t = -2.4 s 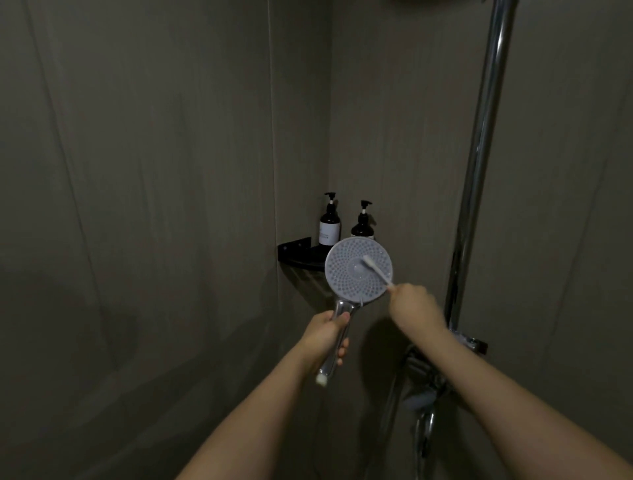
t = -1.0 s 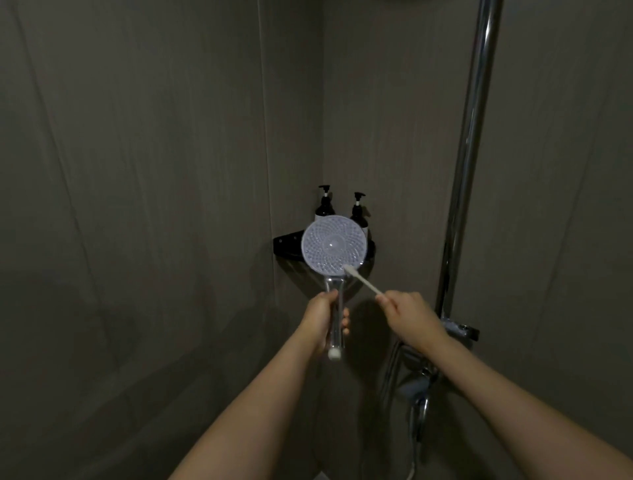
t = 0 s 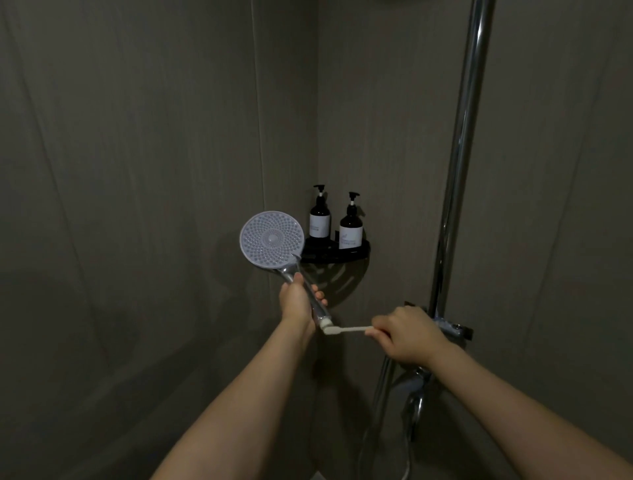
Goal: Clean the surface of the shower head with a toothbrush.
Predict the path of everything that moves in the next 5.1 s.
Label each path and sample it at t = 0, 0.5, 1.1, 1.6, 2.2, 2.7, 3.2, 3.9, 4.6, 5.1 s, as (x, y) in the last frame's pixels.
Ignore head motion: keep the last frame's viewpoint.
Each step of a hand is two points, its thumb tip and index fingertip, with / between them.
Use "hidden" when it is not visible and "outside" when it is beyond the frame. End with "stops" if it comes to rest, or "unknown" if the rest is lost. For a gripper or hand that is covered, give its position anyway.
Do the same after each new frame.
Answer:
round chrome shower head: (281, 256) (283, 259) (303, 252) (292, 256) (286, 260) (336, 265) (329, 273) (326, 277) (290, 273) (272, 250)
white toothbrush: (356, 329) (370, 324) (362, 307) (365, 333) (375, 310) (347, 232) (355, 246) (371, 274) (355, 248) (315, 232)
left hand: (300, 275)/(310, 280) (301, 277)/(310, 282) (311, 278)/(319, 282) (306, 278)/(316, 282) (301, 279)/(317, 286) (333, 292)/(337, 301) (326, 302)/(331, 310) (326, 304)/(331, 311) (294, 298)/(296, 306) (275, 272)/(278, 277)
right hand: (364, 328)/(377, 337) (381, 325)/(390, 331) (371, 310)/(384, 325) (374, 331)/(389, 342) (384, 312)/(395, 315) (362, 244)/(366, 254) (373, 257)/(373, 267) (381, 281)/(383, 293) (367, 261)/(366, 266) (325, 241)/(327, 245)

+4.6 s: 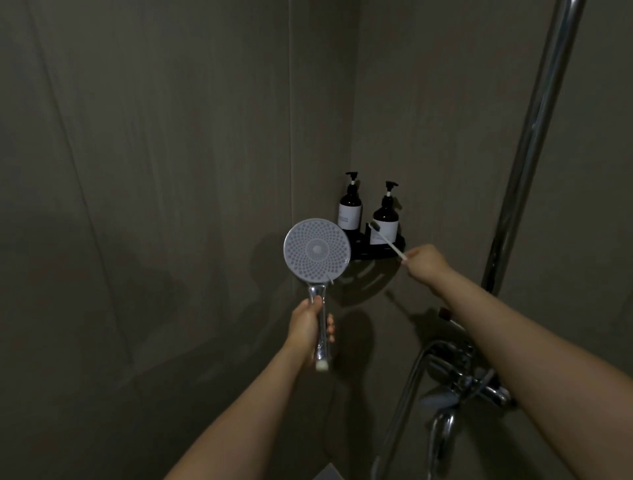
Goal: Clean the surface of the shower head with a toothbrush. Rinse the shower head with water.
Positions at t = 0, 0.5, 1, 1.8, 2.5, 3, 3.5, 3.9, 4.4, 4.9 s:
round chrome shower head: (318, 270) (299, 242) (293, 223) (299, 232) (377, 327) (381, 393) (385, 440) (401, 475) outside outside
white toothbrush: (393, 246) (346, 224) (335, 232) (337, 242) (340, 253) (340, 253) hidden hidden hidden hidden
left hand: (320, 299)/(322, 308) (300, 266)/(304, 271) (295, 246)/(298, 251) (302, 255)/(306, 260) (379, 360)/(385, 368) (385, 427)/(391, 434) (389, 467)/(394, 476) outside outside outside
right hand: (406, 262)/(403, 267) (357, 235)/(358, 239) (344, 232)/(351, 236) (349, 219)/(348, 222) (426, 318)/(424, 321) (434, 401)/(436, 421) (430, 389)/(428, 387) (426, 387)/(428, 383) stops

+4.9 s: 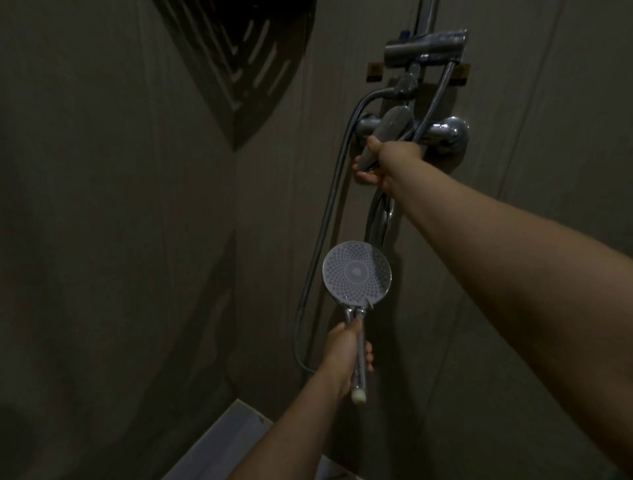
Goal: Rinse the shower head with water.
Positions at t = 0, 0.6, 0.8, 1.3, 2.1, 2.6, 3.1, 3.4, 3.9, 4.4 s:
round chrome shower head: (356, 292) (362, 300) (363, 302) (365, 300) (368, 306) (363, 302) (380, 300) (365, 295) (376, 297) (381, 299)
left hand: (359, 319)/(366, 325) (363, 327)/(371, 333) (365, 327)/(371, 332) (368, 327)/(374, 335) (369, 331)/(373, 340) (367, 331)/(377, 347) (384, 330)/(388, 329) (357, 281)/(349, 273) (361, 300)/(349, 290) (355, 277)/(359, 276)
right hand: (361, 141)/(365, 153) (363, 142)/(365, 151) (363, 142)/(367, 152) (362, 142)/(369, 151) (368, 143)/(372, 151) (391, 231)/(395, 248) (393, 274)/(392, 267) (378, 267)/(376, 258) (377, 276)/(379, 270) (393, 277)/(392, 270)

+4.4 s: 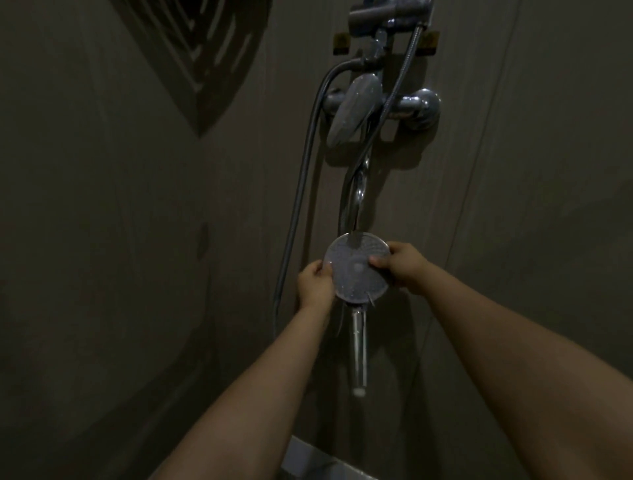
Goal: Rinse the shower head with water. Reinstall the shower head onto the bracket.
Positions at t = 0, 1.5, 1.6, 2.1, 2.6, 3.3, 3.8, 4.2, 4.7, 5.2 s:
round chrome shower head: (357, 285) (342, 279) (345, 281) (314, 269) (304, 260) (253, 175) outside outside outside outside
flexible metal shower hose: (276, 315) (276, 315) (276, 315) (276, 315) (276, 315) (276, 315) (276, 315) (276, 315) (276, 315) (347, 200)
left hand: (330, 263)/(334, 263) (344, 299)/(344, 299) (342, 300)/(340, 295) (318, 293)/(318, 287) (307, 283)/(303, 277) (263, 204)/(260, 199) outside outside outside outside
right hand: (369, 261)/(369, 255) (411, 192)/(416, 190) (397, 163)/(419, 136) (351, 172)/(341, 127) (348, 179)/(338, 131) (265, 118)/(263, 113) outside outside outside (408, 58)/(404, 47)

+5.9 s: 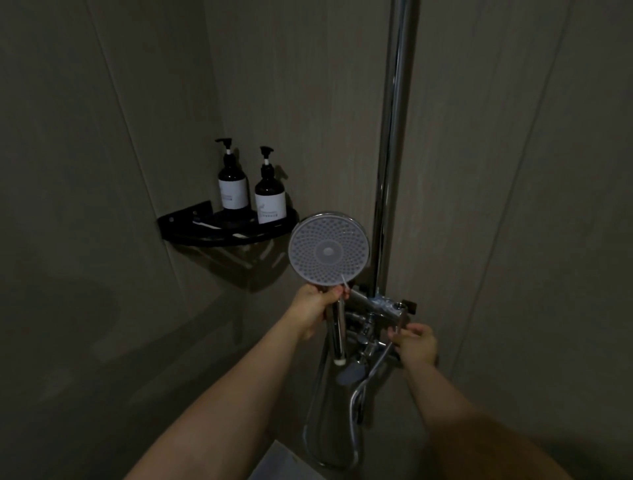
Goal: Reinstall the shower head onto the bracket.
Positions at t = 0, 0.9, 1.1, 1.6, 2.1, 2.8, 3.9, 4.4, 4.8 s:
round chrome shower head: (330, 268) (335, 264) (326, 262) (287, 217) (172, 117) (102, 136) (102, 165) (110, 168) (111, 176)
flexible metal shower hose: (341, 467) (384, 449) (390, 447) (397, 447) (343, 369) (315, 347) (311, 355) (323, 356) (325, 359)
left hand: (342, 290)/(349, 289) (346, 287)/(353, 286) (338, 285)/(344, 285) (302, 241)/(308, 242) (202, 142)/(206, 146) (150, 158)/(144, 159) (153, 182)/(152, 179) (157, 183)/(154, 183) (157, 189)/(155, 187)
right hand: (387, 340)/(404, 329) (386, 311)/(384, 307) (390, 309)/(383, 312) (376, 282)/(369, 274) (273, 265)/(267, 269) (240, 249)/(230, 261) (223, 263)/(225, 275) (221, 262)/(226, 279) (211, 281)/(228, 274)

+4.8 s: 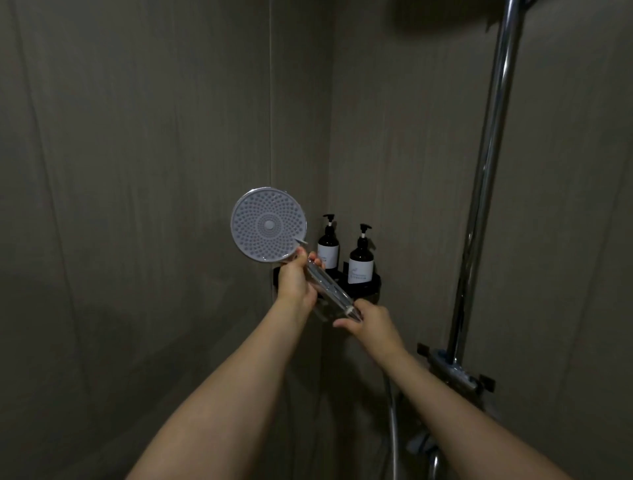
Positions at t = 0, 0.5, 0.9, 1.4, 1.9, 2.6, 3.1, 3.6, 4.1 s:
round chrome shower head: (283, 240) (283, 240) (293, 238) (301, 240) (288, 238) (284, 242) (283, 246) (290, 247) (295, 245)
flexible metal shower hose: (393, 426) (398, 438) (387, 426) (381, 431) (382, 429) (380, 435) (391, 443) (385, 443) (372, 438)
left hand: (306, 251)/(308, 250) (309, 250)/(311, 252) (314, 251)/(316, 252) (318, 255)/(323, 256) (309, 252)/(312, 255) (306, 254)/(308, 255) (306, 258)/(306, 258) (313, 257)/(315, 259) (314, 257)/(317, 264)
right hand: (330, 322)/(346, 318) (336, 320)/(347, 318) (330, 329)/(345, 332) (330, 338)/(343, 339) (332, 319)/(339, 330) (338, 320)/(342, 331) (327, 326)/(339, 329) (330, 330)/(338, 336) (317, 348)/(339, 347)

